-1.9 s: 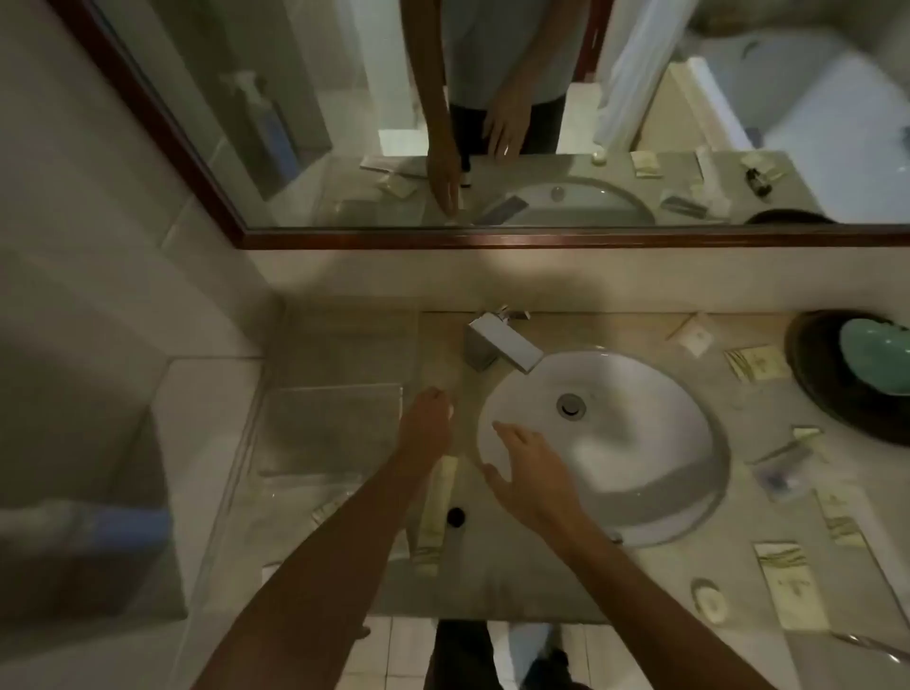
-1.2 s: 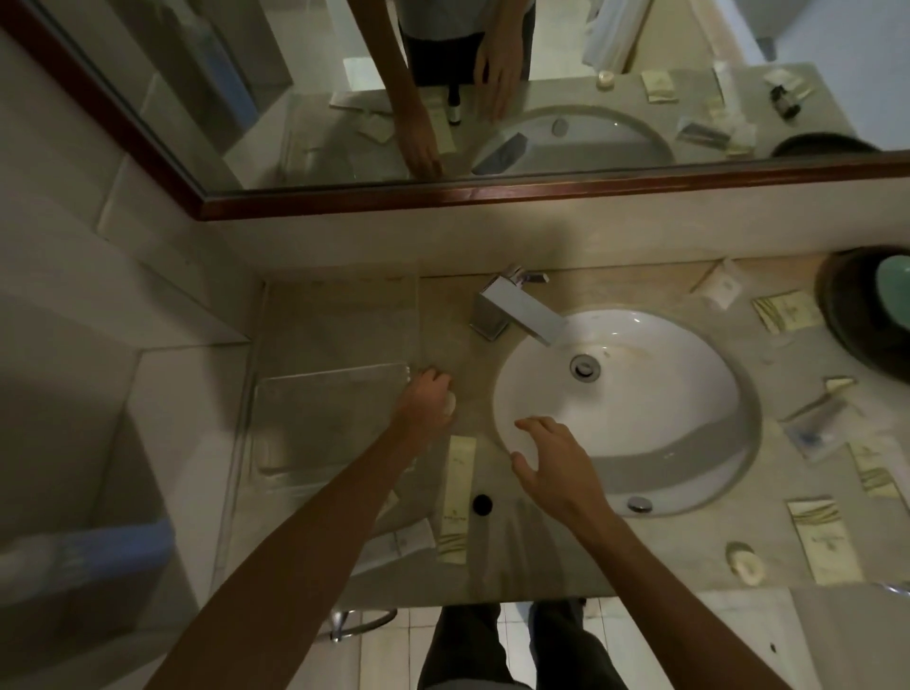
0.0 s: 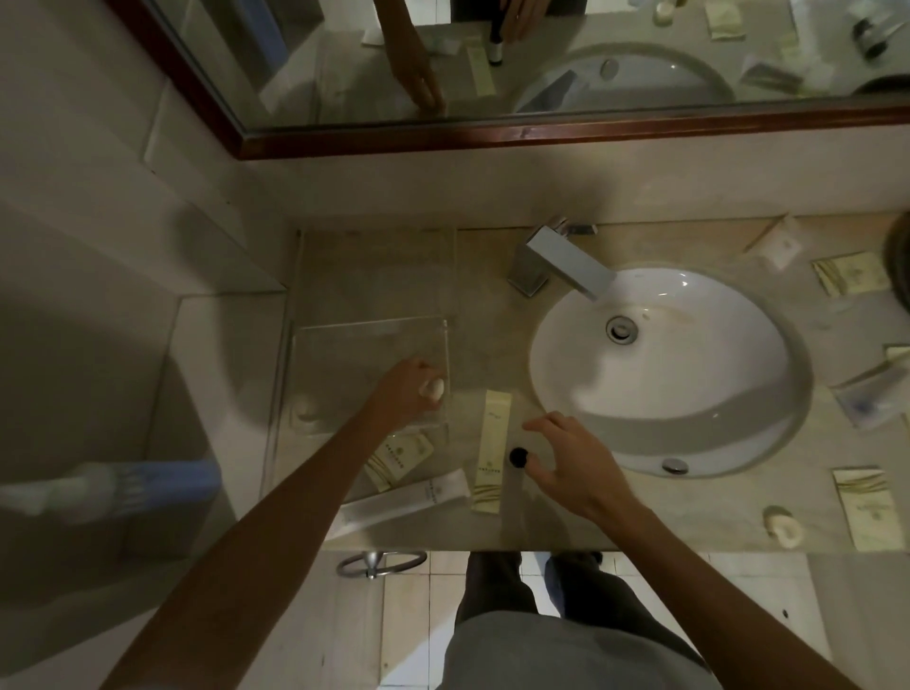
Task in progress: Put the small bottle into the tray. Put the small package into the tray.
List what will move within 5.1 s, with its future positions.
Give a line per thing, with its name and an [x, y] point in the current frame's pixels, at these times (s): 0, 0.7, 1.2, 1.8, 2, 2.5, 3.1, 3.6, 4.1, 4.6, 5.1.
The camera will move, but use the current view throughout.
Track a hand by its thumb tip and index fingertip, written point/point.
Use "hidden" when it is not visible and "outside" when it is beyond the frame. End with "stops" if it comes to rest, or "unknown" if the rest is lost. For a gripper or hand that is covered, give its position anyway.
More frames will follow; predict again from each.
small round white soap: [435, 388] [428, 396] [428, 396] [422, 396] [423, 384] [431, 366] stops
small dark bottle with white label: [519, 457] [500, 432] [411, 341] [422, 334] [422, 334] [415, 335] stops
long yellow packet: [492, 451] [492, 451] [492, 451] [492, 451] [492, 451] [492, 451] [512, 434] [350, 401] stops
left hand: [441, 407]/[440, 384] [482, 444]/[484, 405] [402, 347]/[404, 339] [405, 331]/[405, 333] [403, 328]/[402, 330] [423, 420]/[422, 413] [501, 449]/[506, 437] [321, 402]/[321, 400] [432, 413]/[442, 382] [812, 560]/[804, 507] [837, 560]/[809, 504]
right hand: [521, 451]/[524, 420] [492, 448]/[493, 428] [483, 438]/[476, 406] [420, 401]/[416, 380] [427, 390]/[425, 378] [475, 437]/[458, 421] [528, 434]/[526, 424] [500, 433]/[494, 419] [530, 436]/[530, 409] [876, 523]/[878, 497] outside

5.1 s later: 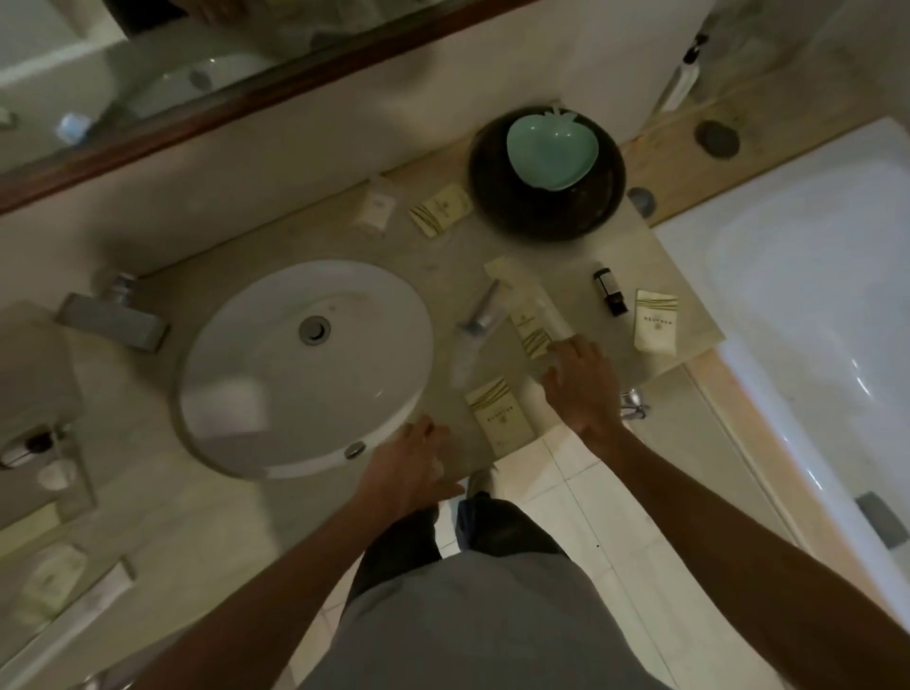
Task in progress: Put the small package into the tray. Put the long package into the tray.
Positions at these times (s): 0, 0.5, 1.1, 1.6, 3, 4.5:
small round white soap: [439, 467] [427, 448] [430, 443] [398, 445] [67, 508] hidden
small dark bottle with white label: [610, 290] [587, 295] [468, 418] [440, 440] [23, 471] hidden
long yellow packet: [522, 313] [522, 313] [522, 313] [522, 313] hidden [497, 271]
left hand: [462, 482]/[445, 438] [445, 463]/[432, 430] [434, 461]/[433, 429] [408, 455]/[393, 435] [62, 505]/[69, 497] [447, 272]/[445, 242]
right hand: [548, 373]/[550, 353] [589, 298]/[604, 296] [463, 423]/[468, 408] [437, 447]/[440, 432] [40, 480]/[39, 465] [493, 318]/[490, 286]

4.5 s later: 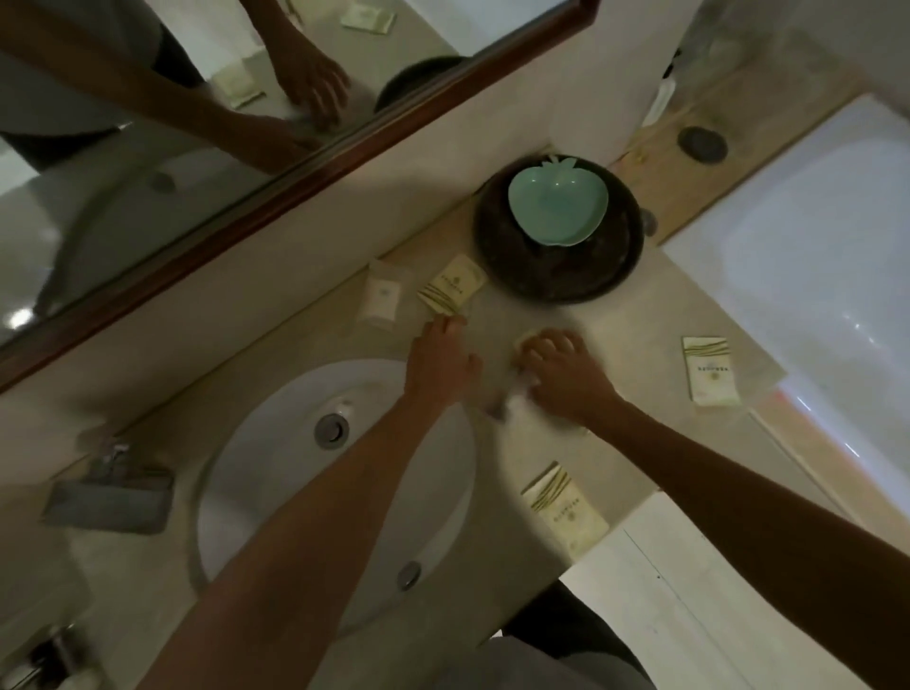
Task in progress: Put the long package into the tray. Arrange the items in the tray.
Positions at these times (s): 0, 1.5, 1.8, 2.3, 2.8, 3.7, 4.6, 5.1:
razor in translucent packet: [505, 396] [446, 377] [403, 407] outside outside outside stops
long yellow packet: [528, 346] [522, 409] [457, 419] [132, 655] outside outside stops
left hand: [475, 359]/[465, 324] [437, 416]/[421, 371] [389, 445]/[374, 394] outside outside outside outside outside
right hand: [532, 398]/[521, 361] [544, 419]/[528, 385] [482, 427]/[465, 404] [168, 665]/[155, 610] outside outside outside outside

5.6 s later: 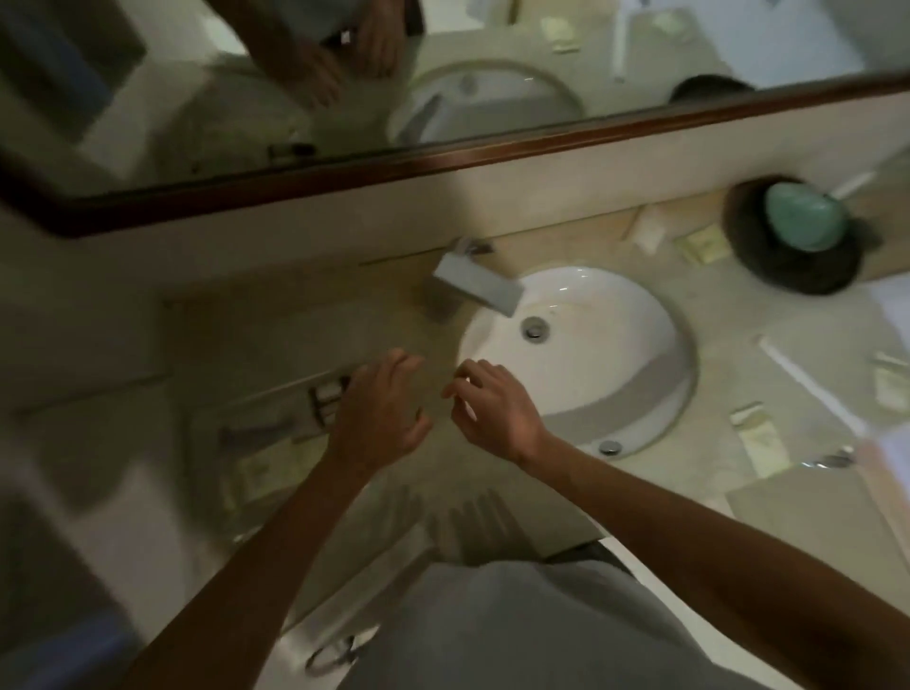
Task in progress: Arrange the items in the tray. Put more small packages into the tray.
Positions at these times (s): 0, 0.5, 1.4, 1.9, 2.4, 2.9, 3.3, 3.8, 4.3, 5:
small yellow striped packet: [705, 245] [705, 245] [719, 298] [732, 296] [721, 298] [693, 308] [582, 366] [346, 466] [319, 455] [243, 464]
yellow striped packet: [761, 440] [761, 440] [761, 440] [724, 421] [705, 304] [683, 315] [573, 371] [345, 469] [320, 458] [259, 464]
small white translucent packet: [648, 230] [648, 230] [648, 230] [648, 230] [646, 237] [635, 254] [505, 343] [278, 422] [281, 414] [258, 419]
left hand: [424, 414]/[414, 363] [657, 294]/[642, 264] [681, 276]/[682, 233] [707, 327]/[709, 292] [660, 269]/[643, 232] [651, 273]/[637, 242] [526, 355]/[510, 313] [266, 455]/[256, 400] [262, 432]/[260, 410] [159, 435]/[162, 421]
right hand: [462, 404]/[453, 397] [718, 301]/[712, 291] [728, 323]/[708, 296] [744, 454]/[736, 408] [740, 315]/[712, 269] [709, 332]/[687, 289] [599, 394]/[571, 350] [374, 485]/[336, 435] [342, 477]/[323, 426] [265, 491]/[250, 434]

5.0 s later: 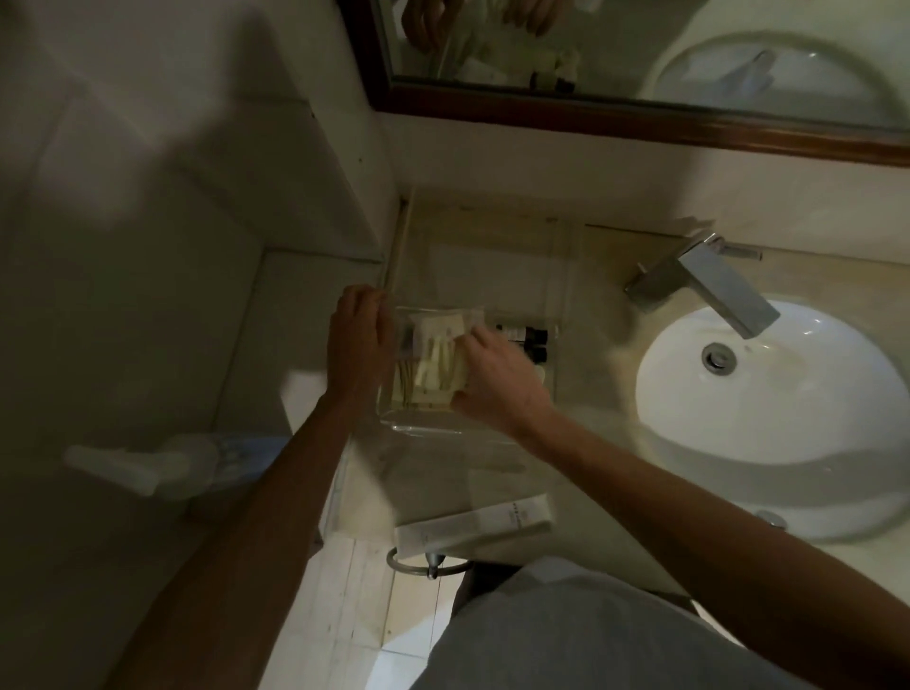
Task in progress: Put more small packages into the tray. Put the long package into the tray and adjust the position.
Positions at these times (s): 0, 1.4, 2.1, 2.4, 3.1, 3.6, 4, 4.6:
small yellow striped packet: [441, 366] [468, 396] [468, 396] [468, 396] [468, 396] [468, 396] [468, 396] hidden
yellow striped packet: [449, 371] [503, 392] stops
pale yellow striped packet: hidden hidden outside outside [843, 498] outside [716, 428] [427, 375]
long white packet: outside outside outside outside outside outside [793, 476] [561, 459]
left hand: [383, 309]/[387, 298] [681, 392]/[666, 338] outside outside [851, 530]/[866, 478] outside [761, 478]/[752, 421] [443, 419]/[431, 360]
right hand: [450, 398]/[456, 342] [702, 414]/[718, 367] outside outside outside outside [825, 511]/[835, 500] [592, 487]/[600, 469]

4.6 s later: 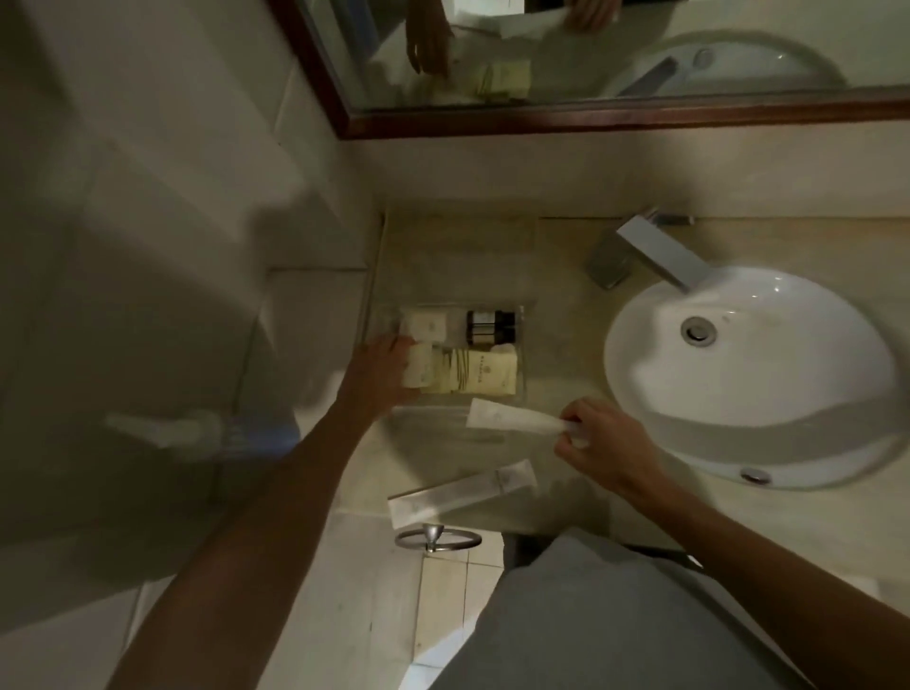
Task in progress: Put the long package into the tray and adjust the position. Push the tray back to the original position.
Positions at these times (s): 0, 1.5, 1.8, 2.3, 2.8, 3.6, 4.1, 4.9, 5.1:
long white packet: [529, 421] [436, 354] [436, 354] [442, 350] [447, 353] [441, 339] stops
long white packet: [462, 492] [452, 440] [441, 378] [445, 380] [447, 385] [442, 375] stops
left hand: [423, 396]/[410, 346] [426, 461]/[423, 440] [415, 404]/[409, 371] [433, 362]/[421, 317] [444, 370]/[423, 324] [419, 399]/[377, 360] stops
right hand: [558, 443]/[565, 427] [483, 442]/[482, 431] [475, 383]/[475, 362] [464, 366]/[472, 318] [462, 373]/[478, 329] [497, 386]/[525, 335] [489, 405]/[525, 339] stops

